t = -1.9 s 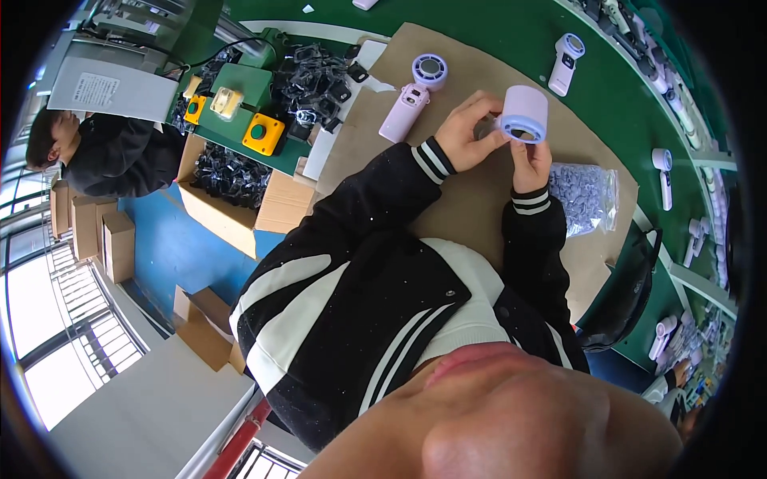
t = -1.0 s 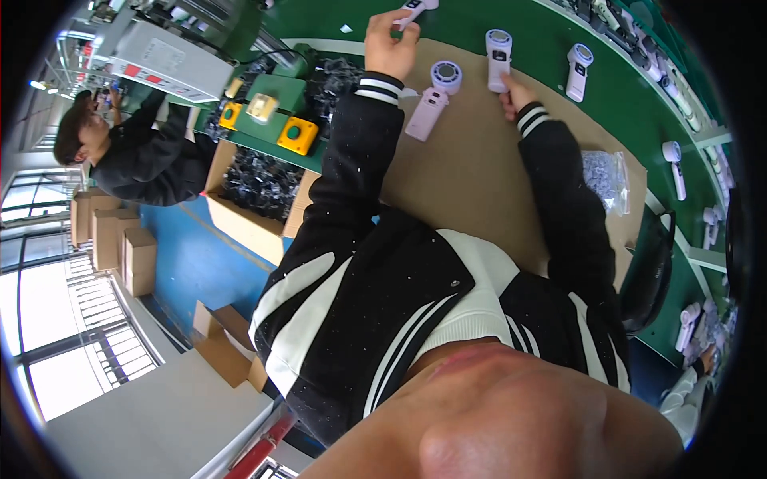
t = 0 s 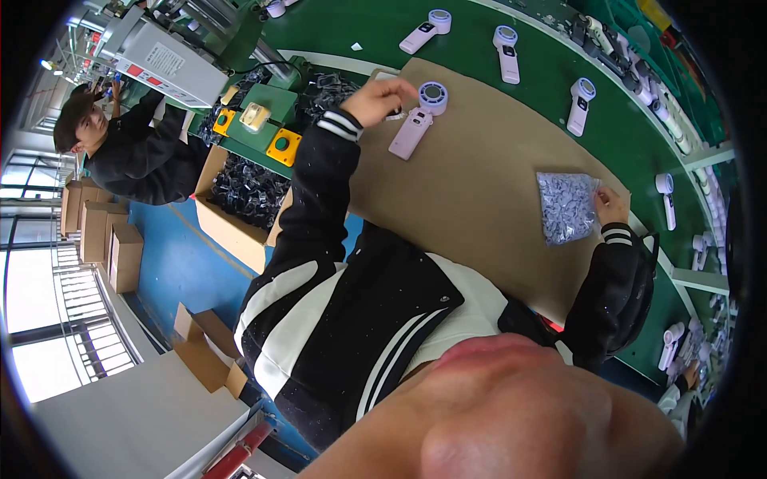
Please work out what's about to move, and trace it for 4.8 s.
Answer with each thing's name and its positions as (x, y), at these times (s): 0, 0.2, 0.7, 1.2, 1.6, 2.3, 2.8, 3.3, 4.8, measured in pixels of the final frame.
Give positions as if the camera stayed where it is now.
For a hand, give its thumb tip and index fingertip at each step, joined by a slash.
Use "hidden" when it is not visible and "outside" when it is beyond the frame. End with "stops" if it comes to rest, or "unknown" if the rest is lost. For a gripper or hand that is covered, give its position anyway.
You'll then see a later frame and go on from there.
lilac handheld fan: (417, 121) (417, 121) (417, 121) (417, 121) (417, 121) (438, 132) (435, 129) (436, 130) (435, 112)
small black display cover: hidden (414, 128) (444, 145) (442, 140) (424, 132) (427, 143) (419, 129) (424, 134) (434, 106)
left hand: (395, 101)/(415, 98) (417, 133)/(434, 126) (450, 150)/(459, 142) (442, 135)/(450, 126) (420, 127)/(424, 109) (421, 142)/(430, 131) (414, 143)/(415, 134) (418, 149)/(417, 142) (427, 125)/(424, 111)
right hand: (601, 195)/(603, 195) (594, 197)/(595, 194) (598, 193)/(598, 189) (622, 191)/(624, 193) (529, 135)/(528, 122) (457, 129)/(449, 111) (450, 132)/(446, 128) (445, 133)/(443, 126) (443, 109)/(438, 99)

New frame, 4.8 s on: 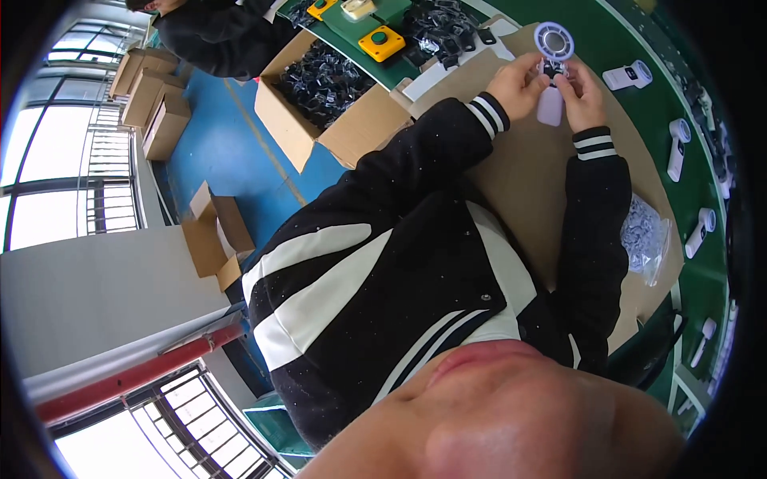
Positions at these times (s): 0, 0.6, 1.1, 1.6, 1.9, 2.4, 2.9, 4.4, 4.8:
lilac handheld fan: (552, 74) (576, 85) (595, 94) stops
small black display cover: (552, 69) (578, 87) (598, 91) stops
left hand: (539, 84)/(540, 70) (571, 83)/(570, 75) (521, 144)/(533, 117) (514, 145)/(528, 119) (512, 143)/(529, 118) (522, 158)/(539, 152) (496, 146)/(506, 144) (477, 192)/(481, 180) (491, 185)/(518, 192)
right hand: (557, 80)/(555, 70) (577, 103)/(583, 88) (588, 161)/(616, 168) (586, 172)/(615, 187) (585, 178)/(604, 188) (587, 182)/(605, 188) (587, 183)/(609, 184) (599, 188)/(601, 173) (660, 282)/(656, 275)

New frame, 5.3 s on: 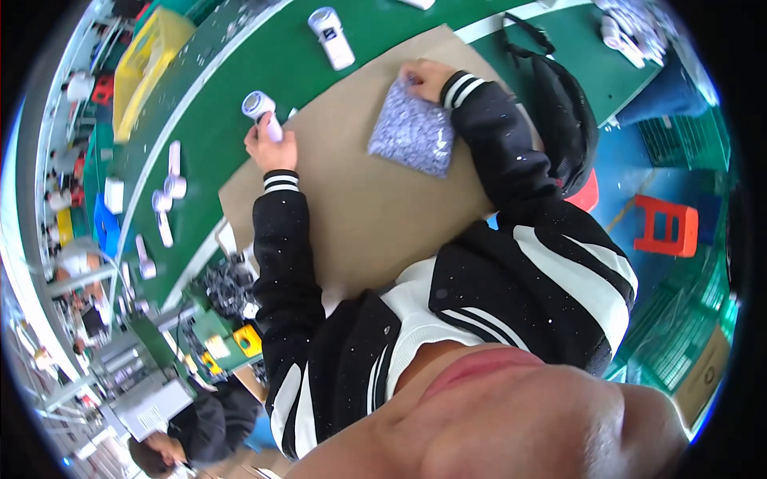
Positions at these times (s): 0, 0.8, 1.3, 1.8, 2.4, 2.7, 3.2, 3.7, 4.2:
lilac handheld fan: (265, 117) (281, 81) stops
lilac handheld fan: (175, 170) (177, 166) (272, 192) (311, 218) (312, 216) (312, 211) (302, 195) stops
small black display cover: hidden hidden hidden hidden (249, 244) (283, 222) (274, 215) (278, 221) (281, 221)
left hand: (286, 131)/(270, 114) (173, 177)/(167, 177) (251, 195)/(245, 179) (237, 248)/(226, 233) (253, 244)/(242, 239) (285, 223)/(279, 218) (282, 221)/(273, 223) stops
right hand: (411, 90)/(405, 81) (409, 68)/(407, 64) (433, 40)/(418, 20) (307, 133)/(303, 128) (315, 218)/(311, 218) (314, 210)/(307, 211) (305, 196)/(293, 187) (302, 194)/(289, 186) (301, 192)/(296, 185)

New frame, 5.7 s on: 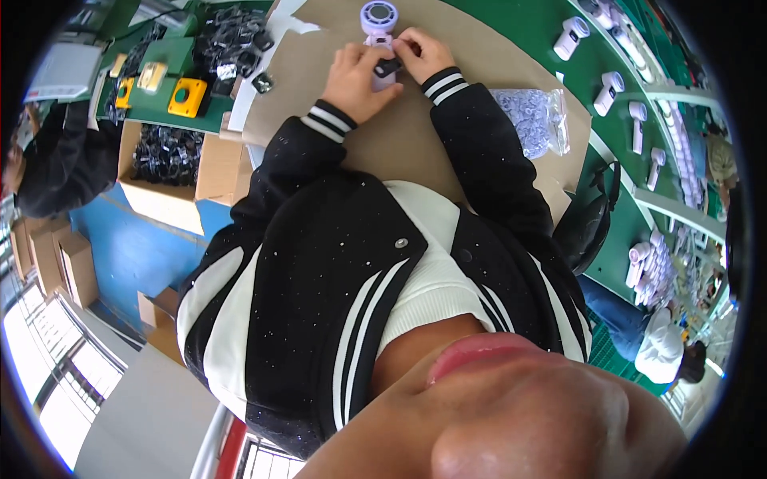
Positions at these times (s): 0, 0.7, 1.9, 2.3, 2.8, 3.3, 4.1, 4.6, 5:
lilac handheld fan: (381, 46) (373, 48) (376, 45) (359, 46) (352, 46) (343, 62) outside outside outside
small black display cover: (386, 67) (369, 33) (373, 39) (355, 42) (352, 49) outside outside outside outside
left hand: (383, 73)/(380, 59) (356, 38)/(358, 33) (371, 51)/(358, 46) (354, 62)/(349, 45) (350, 64)/(341, 41) (337, 70)/(328, 60) outside outside outside
right hand: (395, 52)/(399, 55) (386, 36)/(387, 41) (386, 48)/(389, 45) (373, 53)/(368, 33) (369, 53)/(361, 32) (346, 63)/(339, 44) (573, 86)/(566, 85) (556, 111)/(555, 115) (554, 111)/(552, 104)

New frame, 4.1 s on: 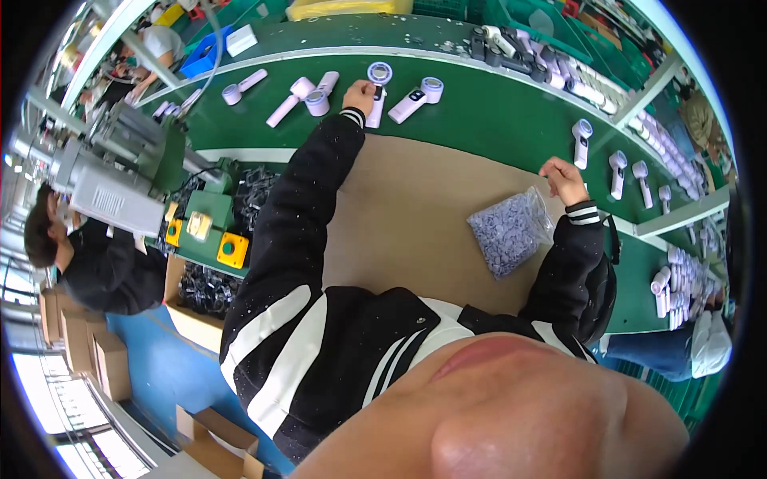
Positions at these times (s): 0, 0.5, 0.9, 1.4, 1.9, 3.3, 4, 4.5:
lilac handheld fan: (376, 93) (484, 134) stops
lilac handheld fan: (321, 93) (338, 87) (345, 118) (379, 225) stops
small black display cover: (378, 92) (485, 130) stops
small black display cover: hidden hidden hidden hidden (297, 239) (342, 221) (372, 212) (378, 216)
left hand: (371, 88)/(369, 86) (334, 104)/(321, 94) (314, 131)/(321, 114) (343, 208)/(364, 189) (306, 242)/(300, 229) (345, 231)/(341, 212) (372, 222)/(366, 207) (361, 220)/(354, 210)
right hand: (547, 174)/(541, 176) (542, 203)/(542, 207) (542, 202)/(539, 196) (545, 199)/(544, 197) (502, 159)/(499, 146) (383, 220)/(378, 218) (384, 216)/(389, 216) (387, 215)/(392, 215)

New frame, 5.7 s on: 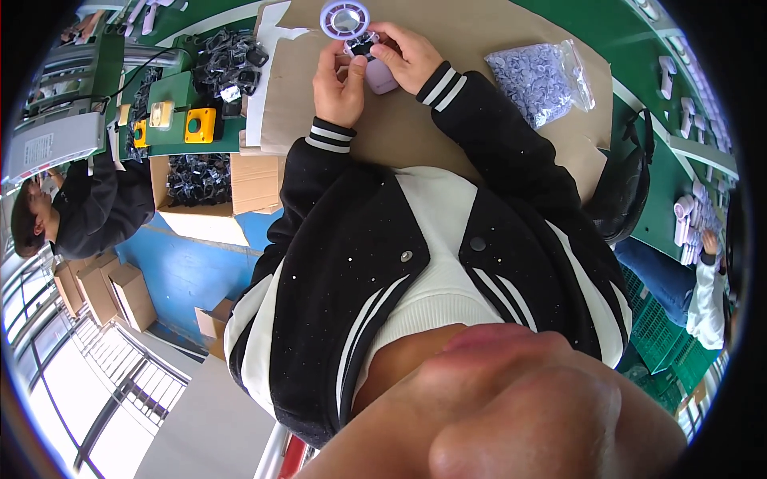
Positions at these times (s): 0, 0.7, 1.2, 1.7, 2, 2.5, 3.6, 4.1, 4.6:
lilac handheld fan: (362, 48) (367, 38) (374, 12) (344, 1) outside outside stops
small black display cover: (361, 46) (373, 28) (383, 16) outside outside outside stops
left hand: (363, 63)/(350, 45) (376, 55)/(362, 39) (373, 16)/(371, 9) (351, 19)/(342, 3) (377, 31)/(371, 15) (316, 39)/(318, 34) unknown
right hand: (377, 50)/(371, 34) (383, 46)/(375, 30) (397, 30)/(398, 16) (368, 7)/(370, 15) outside outside outside outside outside

